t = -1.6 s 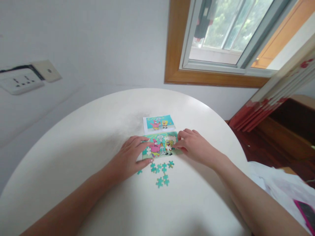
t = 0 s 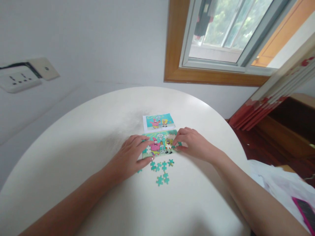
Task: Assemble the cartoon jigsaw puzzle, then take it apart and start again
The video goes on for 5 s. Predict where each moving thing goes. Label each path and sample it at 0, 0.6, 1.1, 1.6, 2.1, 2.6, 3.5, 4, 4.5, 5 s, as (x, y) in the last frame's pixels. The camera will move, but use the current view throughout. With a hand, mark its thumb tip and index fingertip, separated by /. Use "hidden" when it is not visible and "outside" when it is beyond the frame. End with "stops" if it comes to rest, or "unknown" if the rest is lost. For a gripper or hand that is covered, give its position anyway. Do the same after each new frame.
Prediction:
left hand: (150, 156)/(154, 144) (150, 156)/(153, 144) (153, 155)/(158, 147) (167, 157)/(175, 155) (166, 158)/(174, 155) (168, 158)/(172, 158) (168, 157)/(175, 157) (142, 143)/(135, 151) (145, 153)/(135, 163) (146, 152)/(138, 163)
right hand: (178, 149)/(174, 147) (183, 144)/(179, 147) (189, 147)/(185, 150) (189, 148)/(185, 151) (188, 148)/(185, 151) (181, 149)/(177, 150) (181, 149)/(177, 151) (190, 146)/(187, 150) (188, 149)/(186, 152) (188, 147)/(185, 149)

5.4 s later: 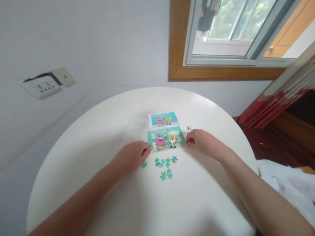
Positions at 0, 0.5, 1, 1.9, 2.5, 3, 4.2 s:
yellow SpongeBob jigsaw piece: (189, 128) (189, 128) (189, 128) (189, 128) (188, 127) (188, 127) (171, 138)
left hand: (150, 148)/(143, 157) (144, 161)/(143, 159) (145, 163)/(148, 160) (155, 164)/(154, 162) (157, 160)/(152, 162) (154, 156)/(150, 158) (155, 157)/(151, 159)
right hand: (192, 144)/(188, 145) (178, 160)/(171, 162) (178, 156)/(174, 157) (181, 155)/(175, 157) (193, 129)/(187, 129) (189, 128)/(190, 127) (171, 137)/(172, 141)

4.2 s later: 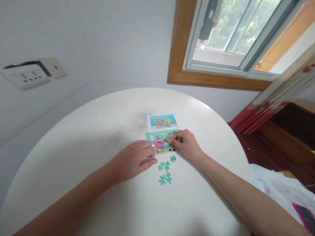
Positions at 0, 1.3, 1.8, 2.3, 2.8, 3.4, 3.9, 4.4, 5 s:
teal jigsaw piece: (155, 160) (155, 160) (155, 159) (157, 151) (164, 147) (178, 130) (177, 136) stops
left hand: (155, 159)/(150, 162) (155, 160)/(149, 162) (155, 160)/(149, 161) (155, 153)/(154, 154) (159, 152)/(155, 146) (144, 143)/(149, 143) (147, 145)/(150, 145) stops
right hand: (171, 139)/(172, 143) (175, 140)/(175, 145) (175, 139)/(176, 144) (168, 145)/(164, 148) (166, 143)/(168, 148) (179, 130)/(180, 135) (179, 134)/(180, 138) (179, 136)/(185, 143) (179, 136)/(184, 143)

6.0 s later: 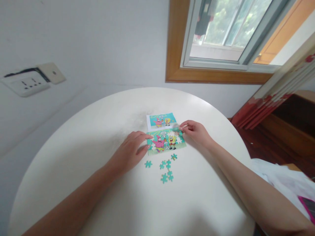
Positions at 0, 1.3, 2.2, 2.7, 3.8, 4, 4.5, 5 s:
teal jigsaw piece: (177, 128) (173, 134) (160, 147) (162, 145) (167, 138) (167, 137) (183, 125) (184, 126)
left hand: (147, 146)/(152, 139) (149, 145)/(153, 138) (156, 147)/(157, 149) (147, 138)/(145, 143) (163, 135)/(163, 139) (163, 135)/(164, 140) (163, 161)/(167, 158) (149, 156)/(153, 154)
right hand: (181, 129)/(179, 129) (175, 131)/(177, 134) (163, 144)/(163, 146) (167, 143)/(162, 144) (169, 141)/(169, 144) (170, 137)/(170, 141) (187, 125)/(187, 128) (179, 142)/(175, 142)

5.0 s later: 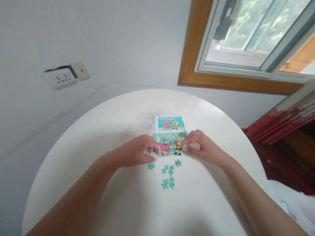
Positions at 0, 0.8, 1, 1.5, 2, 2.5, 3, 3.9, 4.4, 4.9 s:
teal jigsaw piece with yellow patch: (178, 163) (183, 165) (184, 164) (189, 140) (184, 140) (185, 143) (187, 140) (185, 145) (189, 137) (187, 141)
left hand: (153, 158)/(157, 156) (155, 146)/(158, 144) (155, 146)/(159, 145) (177, 156)/(183, 149) (178, 159)/(184, 152) stops
right hand: (186, 147)/(181, 147) (184, 169)/(184, 166) (186, 165)/(187, 165) (191, 142)/(189, 138) (186, 142)/(185, 144) (186, 143)/(187, 143) (189, 136)/(191, 139) (186, 143)/(189, 147) (191, 138)/(190, 143) (190, 145)/(188, 145)

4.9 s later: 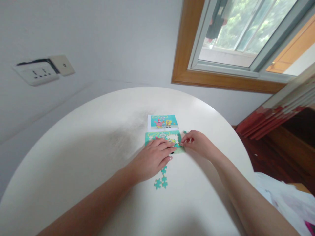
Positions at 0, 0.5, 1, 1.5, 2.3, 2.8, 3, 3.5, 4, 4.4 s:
teal jigsaw piece: (164, 170) (164, 170) (164, 170) (164, 170) (163, 168) (166, 152) (164, 150) (179, 129) stops
left hand: (171, 158)/(178, 151) (171, 158)/(177, 151) (171, 158)/(177, 152) (156, 134)/(161, 133) (152, 145)/(160, 143) (160, 154)/(163, 156) (159, 151)/(159, 154) (151, 145)/(151, 149) (165, 140)/(164, 145) (175, 135)/(172, 138)
right hand: (183, 143)/(181, 144) (182, 142)/(179, 145) (184, 141)/(180, 144) (173, 158)/(170, 162) (165, 171)/(164, 165) (169, 150)/(170, 150) (168, 148)/(168, 149) (186, 130)/(183, 131) (184, 133)/(179, 133) (182, 134)/(177, 133)

